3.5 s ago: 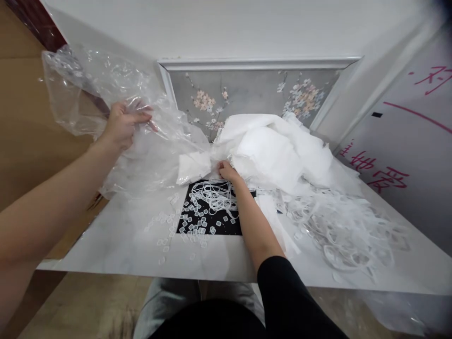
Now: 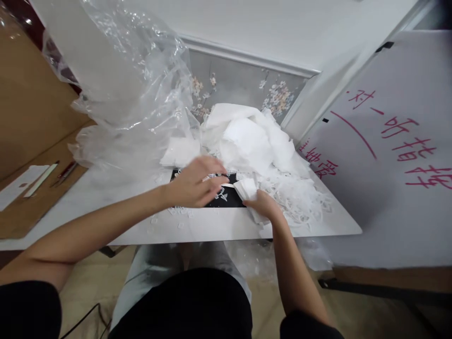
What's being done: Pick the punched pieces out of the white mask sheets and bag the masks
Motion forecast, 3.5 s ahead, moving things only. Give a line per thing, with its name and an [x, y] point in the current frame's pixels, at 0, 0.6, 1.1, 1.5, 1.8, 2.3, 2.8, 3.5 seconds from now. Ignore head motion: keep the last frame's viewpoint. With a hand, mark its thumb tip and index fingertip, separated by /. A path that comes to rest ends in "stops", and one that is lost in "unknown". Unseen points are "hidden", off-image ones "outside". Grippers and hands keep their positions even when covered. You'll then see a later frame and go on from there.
stack of white masks: [249, 193] [237, 192] [215, 212] [219, 215] [217, 218] stops
left hand: [219, 188]/[225, 182] [244, 206]/[243, 185] [208, 214]/[211, 203] [210, 218]/[212, 203] [206, 223]/[203, 196] [207, 226]/[210, 202] [209, 224]/[210, 206] [208, 226]/[207, 217]
right hand: [246, 201]/[254, 194] [244, 205]/[243, 199] [222, 226]/[227, 203] [236, 220]/[233, 211] [226, 228]/[235, 215] [228, 230]/[231, 210] [223, 230]/[233, 206] [254, 204]/[241, 198]

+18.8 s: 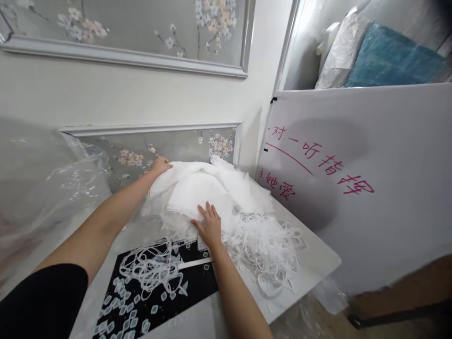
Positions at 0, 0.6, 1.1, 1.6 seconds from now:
white punched mask sheet: hidden [157, 107] outside outside
right hand: [194, 220]/[198, 206] [193, 219]/[200, 209] [189, 259]/[189, 259] unknown

